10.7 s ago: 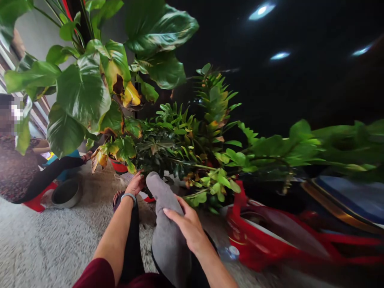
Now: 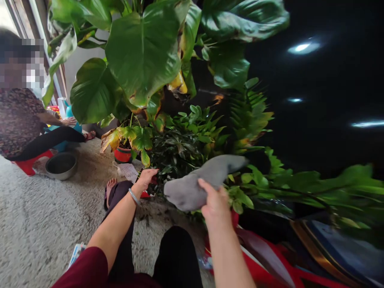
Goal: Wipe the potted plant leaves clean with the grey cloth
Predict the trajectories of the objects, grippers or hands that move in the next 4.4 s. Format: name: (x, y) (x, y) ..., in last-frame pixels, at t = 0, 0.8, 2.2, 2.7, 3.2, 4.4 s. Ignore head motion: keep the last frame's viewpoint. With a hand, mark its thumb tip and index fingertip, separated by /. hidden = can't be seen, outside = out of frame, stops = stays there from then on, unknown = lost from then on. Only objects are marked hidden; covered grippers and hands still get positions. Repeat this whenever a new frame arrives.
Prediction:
grey cloth: (198, 186) (188, 200) (176, 219) (177, 220) (171, 217) (194, 196)
left hand: (160, 171)/(159, 175) (155, 169)/(149, 163) (154, 170)/(151, 170) (157, 172)/(156, 169) stops
right hand: (197, 181)/(201, 179) (185, 184)/(192, 171) (172, 201)/(168, 187) (186, 197)/(186, 195) (187, 192)/(179, 198) (185, 181)/(186, 166)

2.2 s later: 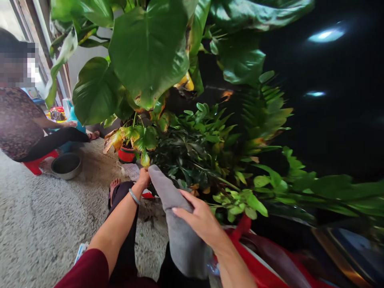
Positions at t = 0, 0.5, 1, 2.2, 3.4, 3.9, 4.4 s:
grey cloth: (182, 224) (182, 225) (176, 221) (202, 200) (185, 180) (200, 190) (198, 185)
right hand: (177, 205)/(173, 189) (192, 200)/(193, 198) (193, 195)/(185, 201) (192, 184)/(192, 168) (183, 185)/(187, 172) (199, 187)/(205, 182) (197, 183)/(199, 177)

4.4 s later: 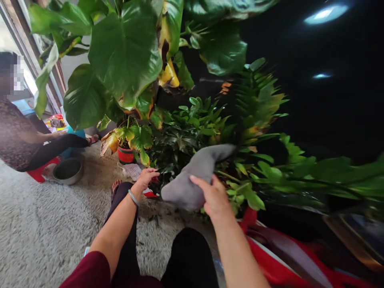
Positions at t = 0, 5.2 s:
grey cloth: (193, 181) (173, 167)
left hand: (161, 174)/(158, 174) (143, 166)/(143, 167)
right hand: (191, 179)/(194, 173) (174, 176)/(174, 161)

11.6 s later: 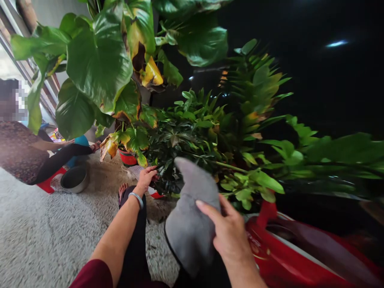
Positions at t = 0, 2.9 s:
grey cloth: (194, 214) (165, 188)
right hand: (195, 200)/(198, 192) (162, 190)/(164, 183)

